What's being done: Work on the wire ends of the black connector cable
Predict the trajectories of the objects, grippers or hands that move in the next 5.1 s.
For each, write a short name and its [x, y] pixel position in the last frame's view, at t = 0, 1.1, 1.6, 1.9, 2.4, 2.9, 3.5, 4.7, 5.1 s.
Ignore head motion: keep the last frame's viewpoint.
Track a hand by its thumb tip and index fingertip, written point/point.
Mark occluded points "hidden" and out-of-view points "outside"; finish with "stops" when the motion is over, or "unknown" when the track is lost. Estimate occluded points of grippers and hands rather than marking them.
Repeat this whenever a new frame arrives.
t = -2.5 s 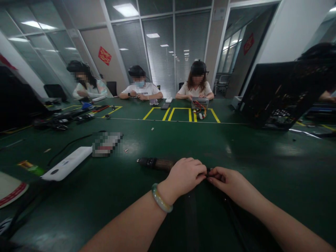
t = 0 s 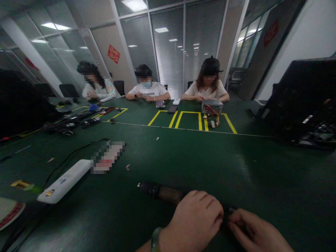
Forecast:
right hand: [230, 224]/[232, 231] [231, 224]/[230, 229] stops

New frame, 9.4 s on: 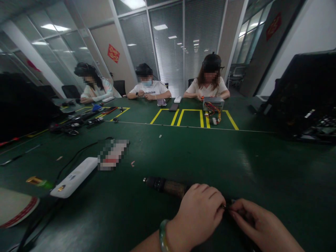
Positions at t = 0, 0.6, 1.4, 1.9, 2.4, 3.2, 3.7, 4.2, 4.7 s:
left hand: [226, 210]/[224, 207] [227, 212]/[225, 208] [224, 213]/[228, 209] [227, 217]/[225, 207] [222, 213]/[224, 207] [225, 213]/[229, 212] [225, 214]/[228, 210] stops

